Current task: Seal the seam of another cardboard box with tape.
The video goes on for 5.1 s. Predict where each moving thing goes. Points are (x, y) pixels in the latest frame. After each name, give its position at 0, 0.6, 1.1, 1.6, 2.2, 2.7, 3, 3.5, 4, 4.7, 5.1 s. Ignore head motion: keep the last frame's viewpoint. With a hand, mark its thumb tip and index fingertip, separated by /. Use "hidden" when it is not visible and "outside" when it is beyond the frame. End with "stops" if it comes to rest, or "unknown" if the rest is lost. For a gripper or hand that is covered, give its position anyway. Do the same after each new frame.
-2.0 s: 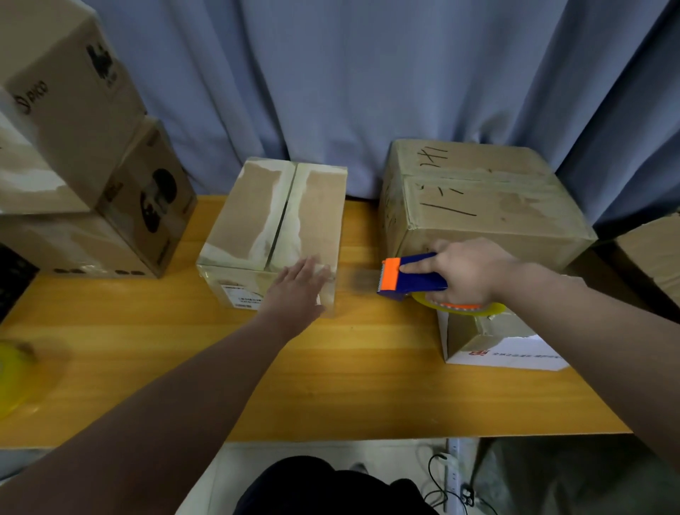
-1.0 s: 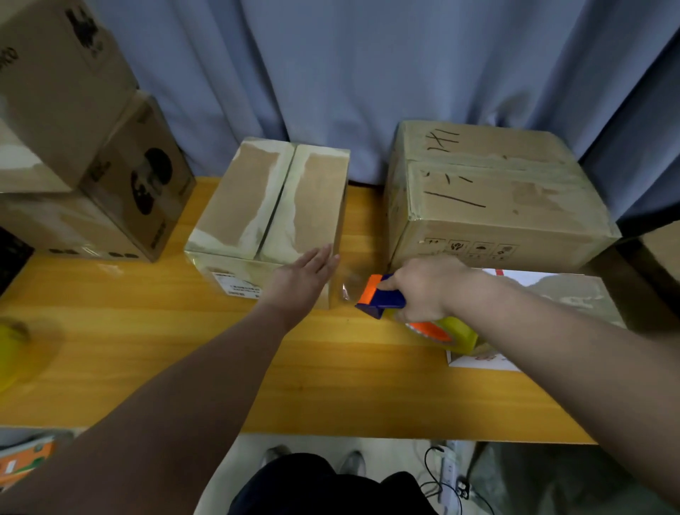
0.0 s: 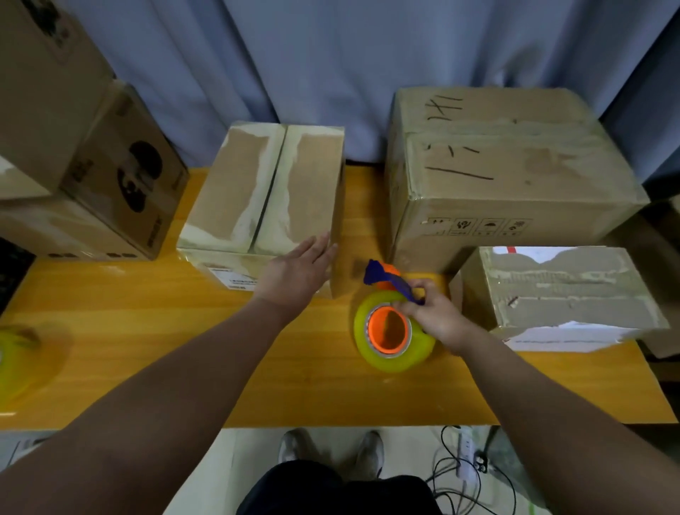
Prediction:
left hand: (327, 273)/(334, 240) (337, 261)/(340, 229) (322, 291)/(333, 241) (282, 284)/(294, 240) (285, 285)/(294, 239) (280, 269)/(298, 236) (282, 271)/(297, 238) (277, 271)/(295, 240) (202, 246)/(230, 221) (208, 262)/(225, 228) (215, 266)/(223, 227)
right hand: (389, 303)/(402, 289) (356, 296)/(380, 258) (356, 288)/(359, 268) (336, 286)/(341, 269) (319, 304)/(332, 261) (325, 277)/(315, 241) (303, 271)/(311, 224) (321, 262)/(311, 243) (323, 261)/(311, 227) (215, 256)/(239, 220) (207, 256)/(228, 213)

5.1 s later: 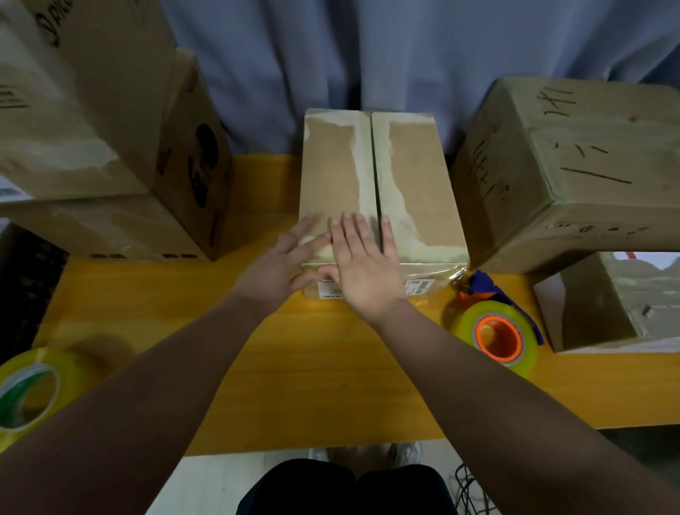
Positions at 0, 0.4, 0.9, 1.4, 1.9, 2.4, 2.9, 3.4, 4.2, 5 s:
small brown cardboard box with pale worn seam: (378, 202) (378, 202) (378, 202) (378, 202) (385, 203) (375, 209) (364, 225) (356, 211) (344, 231) (390, 217)
left hand: (324, 274)/(329, 229) (368, 258)/(353, 227) (408, 271)/(404, 214) (457, 264)/(460, 213) (356, 267)/(348, 224) (307, 271)/(328, 263) (366, 286)/(370, 237) (307, 217)/(275, 183) (315, 343)/(331, 292) (388, 275)/(412, 235)
right hand: (318, 263)/(334, 214) (376, 256)/(374, 222) (426, 274)/(428, 230) (461, 248)/(467, 215) (466, 237)/(464, 225) (431, 236)/(425, 252) (431, 256)/(427, 258) (442, 228)/(422, 263) (395, 238)/(426, 225) (490, 332)/(504, 302)

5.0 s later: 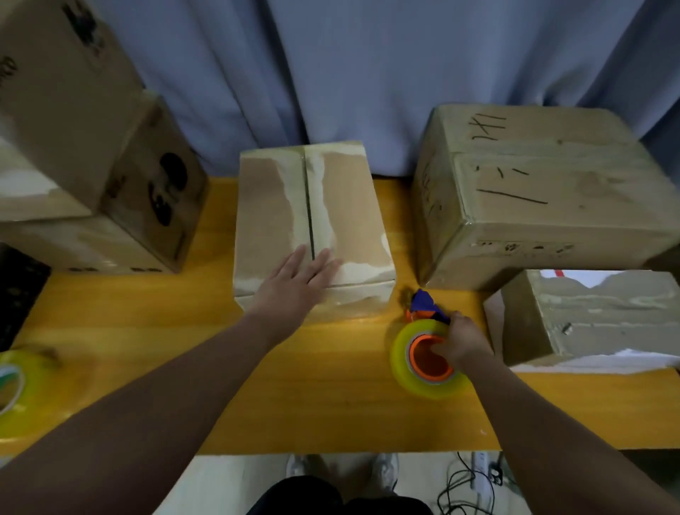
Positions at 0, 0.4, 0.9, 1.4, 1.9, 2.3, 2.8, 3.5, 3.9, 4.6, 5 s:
blue and orange tape dispenser with yellowish tape roll: (429, 349) (457, 349) (463, 328) (420, 316) (366, 347) (347, 332) (310, 319) (300, 315) (298, 316) (304, 324) (307, 323)
left hand: (318, 289)/(335, 251) (350, 296)/(365, 259) (465, 250)/(423, 298) (371, 243)/(370, 275) (306, 259)/(301, 282) (226, 297)/(231, 312) (222, 298)/(198, 325) (222, 304)/(202, 327) (262, 311)/(255, 337) (231, 306)/(259, 297) (259, 317)/(251, 279)
right hand: (431, 347)/(449, 318) (455, 347)/(473, 304) (434, 327)/(456, 272) (391, 313)/(415, 252) (355, 321)/(346, 247) (355, 311)/(318, 261) (324, 278)/(293, 264) (320, 284)/(295, 268) (316, 288)/(292, 270) (317, 293)/(298, 276) (315, 297)/(295, 277)

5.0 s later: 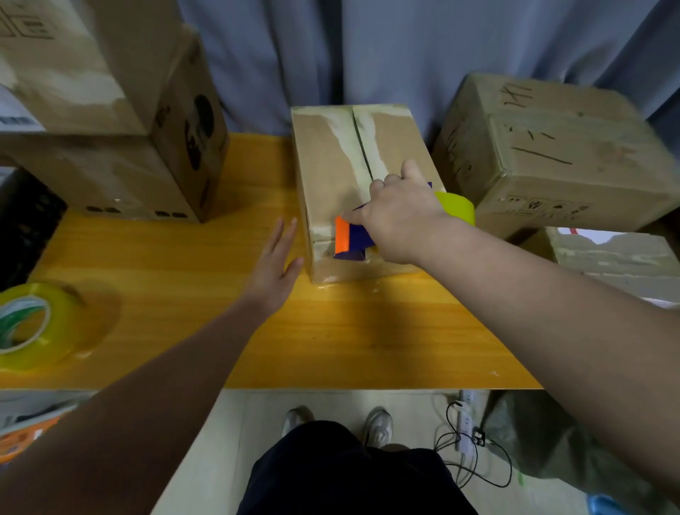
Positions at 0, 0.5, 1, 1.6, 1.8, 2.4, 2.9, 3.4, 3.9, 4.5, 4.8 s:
small brown cardboard box with pale worn seam: (359, 191) (359, 191) (359, 191) (364, 174) (365, 176) (362, 184) (359, 182) (334, 181) (335, 184) (333, 182) (327, 183)
blue and orange tape dispenser with yellowish tape roll: (399, 225) (398, 227) (388, 222) (380, 225) (390, 219) (457, 220) (455, 224) (398, 229) (464, 232) (453, 247) (455, 246)
left hand: (303, 256)/(295, 219) (323, 266)/(327, 214) (312, 250)/(321, 204) (307, 238)/(321, 210) (311, 240)/(324, 196) (314, 246)/(321, 201) (363, 251)/(367, 210) (320, 243)/(327, 198) (328, 248)/(331, 200) (353, 255)/(363, 205) (377, 260)/(383, 207)
right hand: (373, 227)/(349, 211) (369, 228)/(347, 207) (366, 226)/(347, 203) (364, 224)/(341, 207) (372, 227)/(334, 202) (439, 222)/(404, 207) (429, 227)/(403, 208) (373, 213)/(374, 213) (432, 230)/(408, 206) (427, 240)/(406, 213) (425, 240)/(405, 207)

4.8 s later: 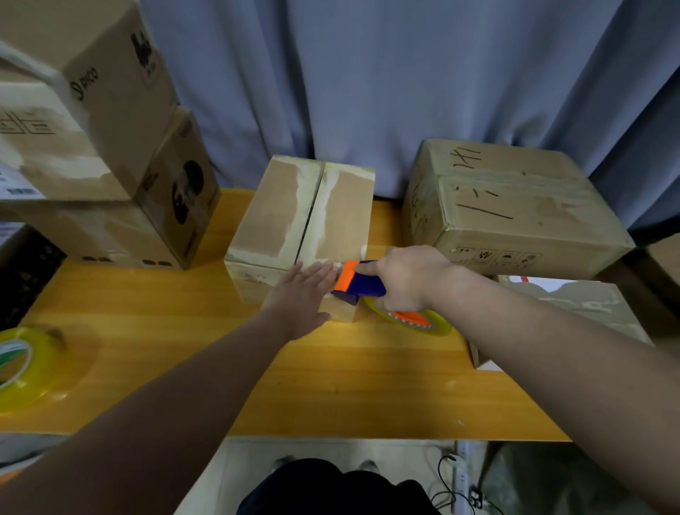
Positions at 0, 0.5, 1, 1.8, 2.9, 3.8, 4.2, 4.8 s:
blue and orange tape dispenser with yellowish tape roll: (391, 296) (471, 300) (479, 309) (532, 318) (412, 342) (392, 388) stops
left hand: (332, 307)/(338, 258) (331, 301)/(339, 256) (351, 306)/(357, 261) (363, 290)/(364, 254) (363, 292)/(356, 263) (343, 301)/(345, 261) (341, 302)/(341, 262) (337, 302)/(341, 263)
right hand: (368, 289)/(352, 260) (444, 298)/(415, 255) (449, 303)/(422, 262) (499, 316)/(464, 285) (417, 324)/(415, 318) (377, 302)/(380, 281) (360, 302)/(366, 282) (348, 333)/(362, 297)

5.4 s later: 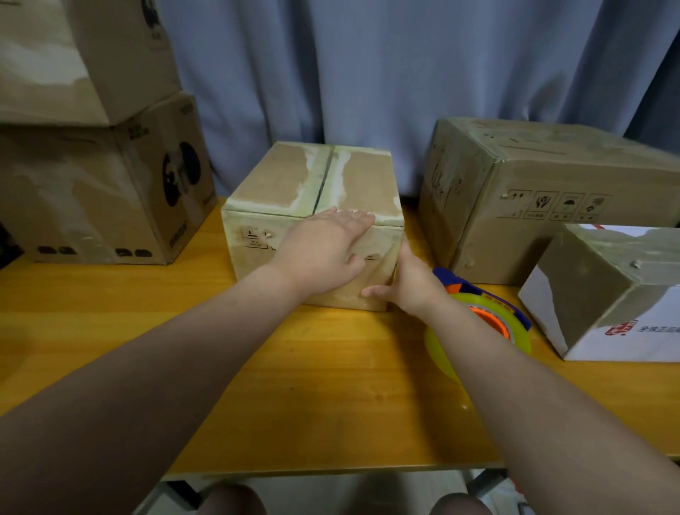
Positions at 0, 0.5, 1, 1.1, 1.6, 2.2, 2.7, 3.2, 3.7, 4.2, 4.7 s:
small brown cardboard box with pale worn seam: (316, 220) (316, 220) (316, 220) (316, 220) (316, 220) (316, 220) (316, 220) (316, 220) (316, 220) (338, 232) (326, 232)
left hand: (364, 249)/(378, 201) (364, 237)/(378, 197) (294, 266)/(301, 211) (286, 241)/(290, 206) (276, 197)/(291, 201) (290, 248)/(280, 220) (366, 224)/(347, 193) (400, 221)/(388, 190) (424, 234)/(401, 195) (303, 241)/(297, 221) (289, 273)/(288, 217)
right hand: (358, 291)/(391, 222) (379, 237)/(377, 215) (419, 238)/(411, 212) (419, 238)/(413, 210) (299, 206)/(306, 195) (281, 255)/(306, 197) (384, 224)/(399, 205) (414, 219)/(400, 199) (443, 193)/(422, 191) (431, 210)/(422, 194) (394, 219)/(422, 188)

